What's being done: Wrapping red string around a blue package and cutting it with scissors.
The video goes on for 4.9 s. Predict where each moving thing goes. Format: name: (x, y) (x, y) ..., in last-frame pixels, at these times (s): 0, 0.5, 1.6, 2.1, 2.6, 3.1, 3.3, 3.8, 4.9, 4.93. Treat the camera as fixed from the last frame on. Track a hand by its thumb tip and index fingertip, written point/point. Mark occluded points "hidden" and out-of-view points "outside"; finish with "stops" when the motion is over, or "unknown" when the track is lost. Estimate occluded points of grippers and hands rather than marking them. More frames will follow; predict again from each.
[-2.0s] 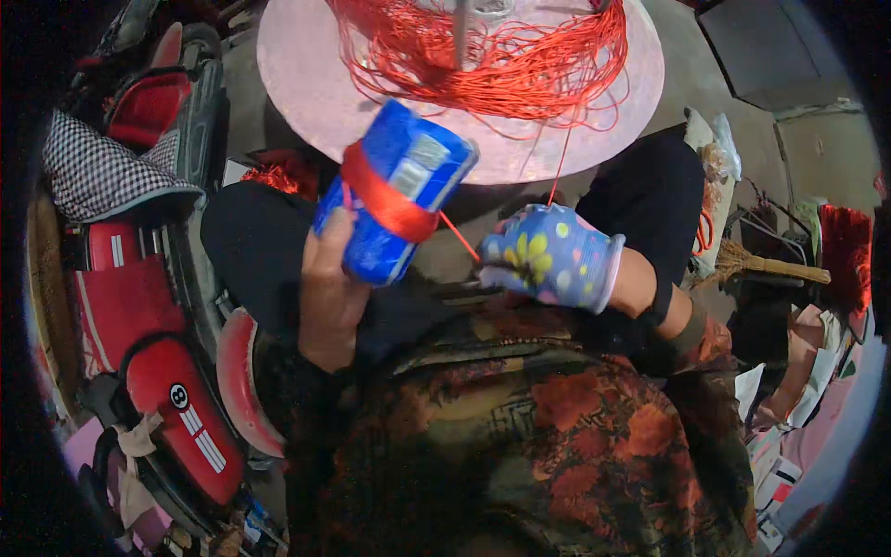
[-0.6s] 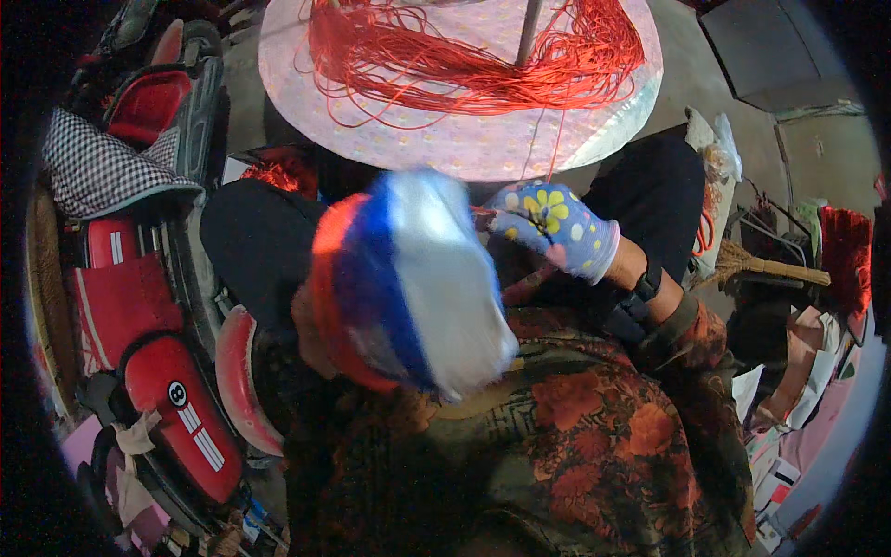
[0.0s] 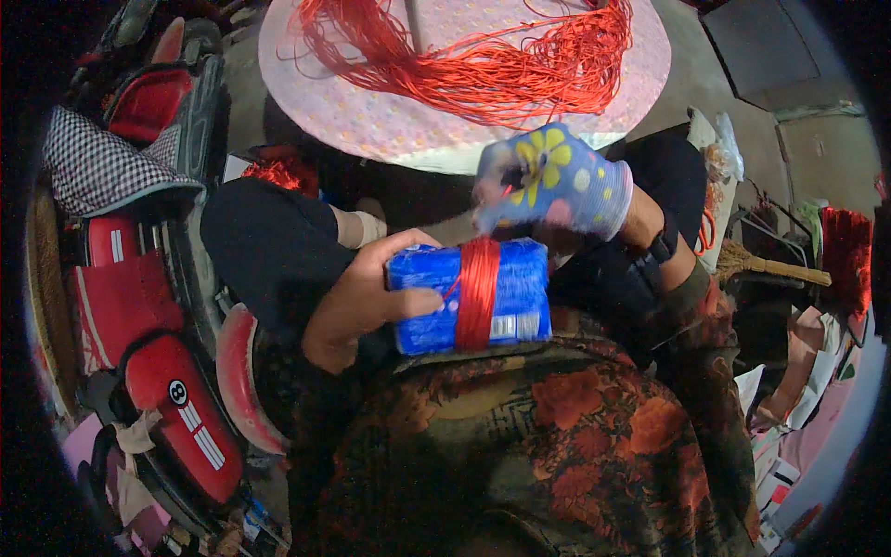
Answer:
blue package: (471, 295) (423, 210) (402, 206) (460, 319) (437, 242) (406, 190) (461, 269) (420, 196) (472, 282) (470, 274)
hank of red string: (473, 72) (457, 70) (477, 44) (499, 47) (489, 52) (486, 76) (476, 78) (474, 72) (457, 72) (460, 72)
left hand: (436, 304)/(440, 257) (401, 220)/(394, 201) (344, 219)/(375, 195) (412, 307)/(445, 261) (423, 241)/(415, 221) (367, 203)/(382, 184) (441, 262)/(433, 239) (386, 207)/(390, 189) (444, 278)/(443, 247) (438, 272)/(440, 239)
right hand: (487, 220)/(494, 201) (507, 260)/(504, 240) (498, 238)/(493, 229) (505, 222)/(500, 214) (488, 242)/(496, 223) (492, 269)/(494, 251) (486, 231)/(501, 215) (489, 266)/(493, 253) (500, 199)/(500, 193) (504, 200)/(504, 196)

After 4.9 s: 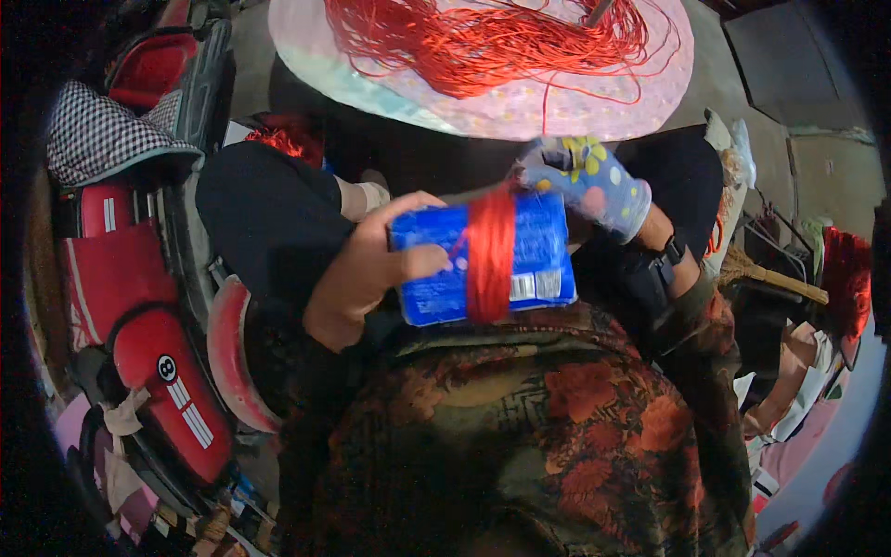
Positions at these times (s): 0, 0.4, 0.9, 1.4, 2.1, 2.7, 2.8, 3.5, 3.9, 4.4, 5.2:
blue package: (483, 258) (424, 173) (478, 255) (400, 153) (403, 153) (460, 302) (424, 197) (468, 271) (391, 149) (453, 248) (457, 262)
hank of red string: (484, 45) (476, 31) (484, 23) (500, 18) (527, 28) (526, 35) (523, 36) (518, 45) (512, 54) (492, 51) (490, 53)
left hand: (451, 253)/(452, 218) (343, 170)/(395, 146) (459, 250)/(452, 222) (347, 164)/(368, 148) (349, 167)/(374, 147) (358, 258)/(436, 212) (312, 201)/(384, 171) (391, 240)/(436, 212) (367, 176)/(365, 153) (344, 213)/(404, 194) (364, 232)/(432, 191)
right hand: (523, 182)/(521, 177) (519, 245)/(512, 237) (507, 182)/(517, 166) (514, 237)/(520, 224) (505, 250)/(510, 235) (520, 190)/(507, 186) (522, 211)/(507, 213) (526, 201)/(510, 188) (508, 254)/(523, 244) (532, 167)/(523, 164) (520, 171)/(512, 167)

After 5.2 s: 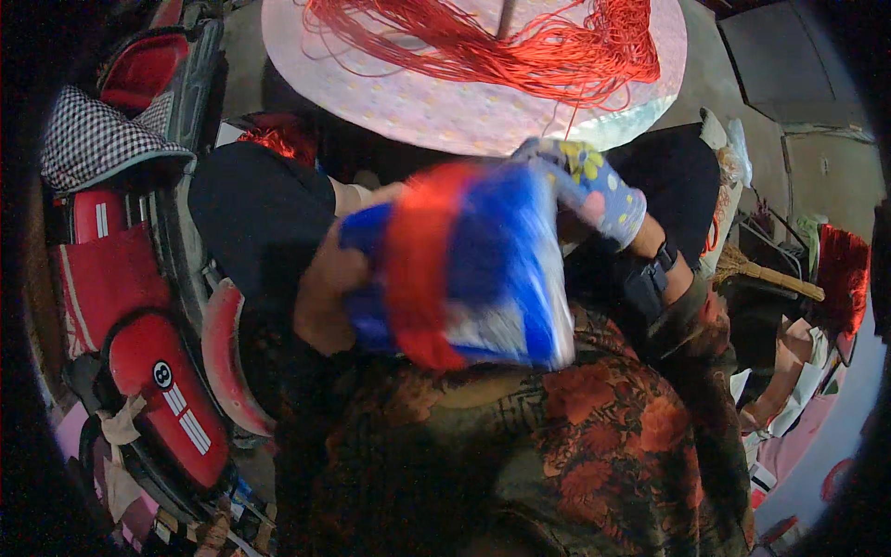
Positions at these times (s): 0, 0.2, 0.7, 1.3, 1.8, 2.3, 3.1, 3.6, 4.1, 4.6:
blue package: (457, 267) (403, 156) (479, 289) (410, 172) (412, 170) (421, 191) (389, 155) (479, 262) (376, 140) (474, 280)
hank of red string: (490, 53) (494, 53) (487, 46) (466, 31) (484, 17) (529, 21) (532, 30) (531, 40) (513, 54) (504, 50)
left hand: (362, 239)/(430, 193) (338, 167)/(363, 141) (415, 263)/(444, 217) (380, 178)/(365, 165) (319, 209)/(372, 174) (403, 194)/(388, 178) (326, 168)/(344, 145) (436, 258)/(448, 216) (300, 163)/(337, 132) (422, 268)/(451, 231)
right hand: (519, 173)/(511, 169) (493, 259)/(505, 247) (514, 200)/(512, 187) (515, 256)/(513, 239) (517, 211)/(511, 199) (501, 205)/(501, 188) (493, 262)/(503, 246) (523, 174)/(528, 176) (503, 234)/(502, 226) (514, 197)/(515, 185)

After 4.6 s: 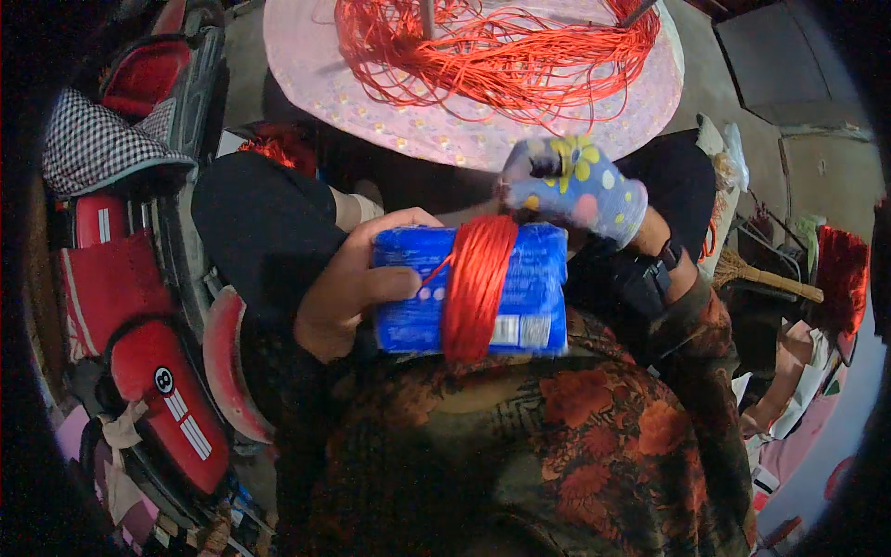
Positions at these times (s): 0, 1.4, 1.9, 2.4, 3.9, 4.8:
blue package: (471, 290) (382, 233) (462, 244) (390, 157) (400, 163) (445, 234)
hank of red string: (498, 61) (489, 59) (479, 58) (467, 39) (529, 44) (499, 65)
left hand: (419, 279)/(448, 242) (358, 189)/(348, 150) (435, 237)/(430, 214) (312, 174)/(354, 139) (343, 179)/(365, 156) (427, 227)/(420, 209)
right hand: (509, 208)/(511, 195) (524, 217)/(511, 206) (495, 186)/(503, 173) (508, 247)/(514, 230) (503, 267)/(505, 249) (502, 243)/(511, 224)

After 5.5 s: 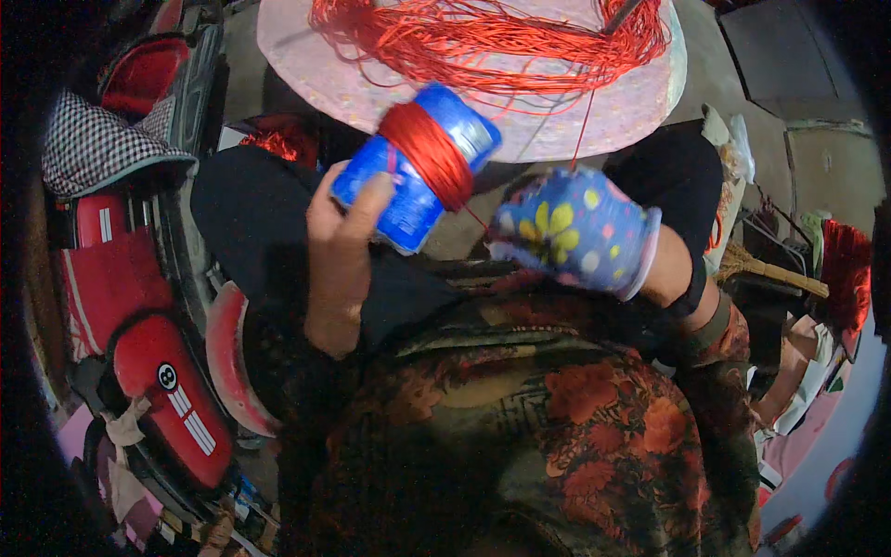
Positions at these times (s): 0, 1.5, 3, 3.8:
blue package: (416, 167) (402, 154) (404, 152) (442, 203)
hank of red string: (487, 45) (470, 33) (534, 27) (517, 46)
left hand: (384, 177)/(383, 162) (312, 173)/(366, 139) (356, 165)/(377, 153) (420, 202)/(413, 186)
right hand: (512, 239)/(514, 223) (520, 217)/(511, 207) (514, 252)/(513, 240) (516, 251)/(521, 229)

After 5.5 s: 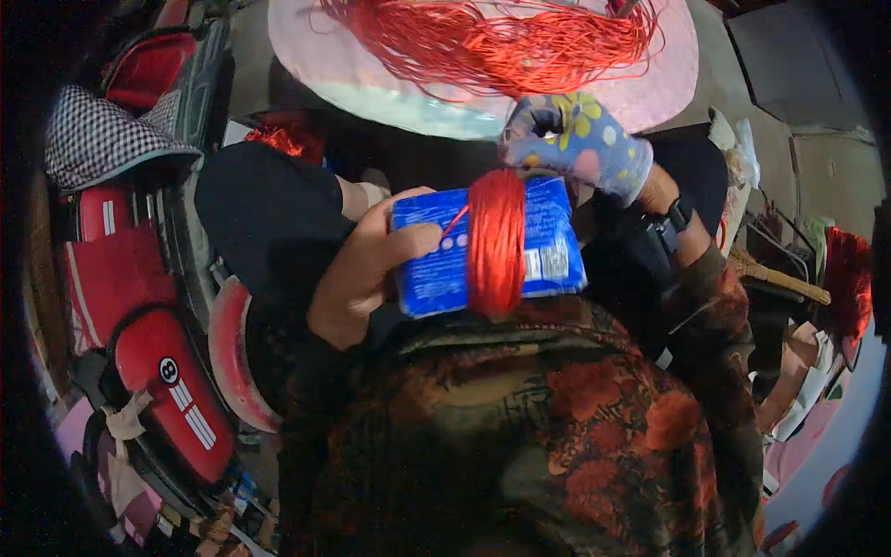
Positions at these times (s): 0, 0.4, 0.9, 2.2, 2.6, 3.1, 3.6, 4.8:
blue package: (489, 246) (425, 155) (466, 206) (492, 252) (453, 172) (493, 269) (458, 201) (483, 170)
hank of red string: (490, 45) (482, 33) (515, 18) (549, 40) (545, 52) (523, 56) (516, 56) (518, 35)
round pink turntable with pegs: (483, 32) (491, 34) (491, 32) (492, 35) (491, 40) (491, 38) (493, 38) (512, 19)
left hand: (436, 222)/(452, 199) (374, 154)/(397, 140) (360, 200)/(408, 174) (454, 228)/(463, 215) (386, 179)/(428, 155) (445, 249)/(467, 229) (434, 199)/(427, 180) (433, 184)/(452, 152)
right hand: (520, 161)/(519, 155) (527, 255)/(533, 240) (536, 181)/(528, 188) (517, 176)/(527, 169) (524, 251)/(522, 245) (524, 185)/(521, 177) (523, 254)/(542, 234) (551, 227)/(567, 122)

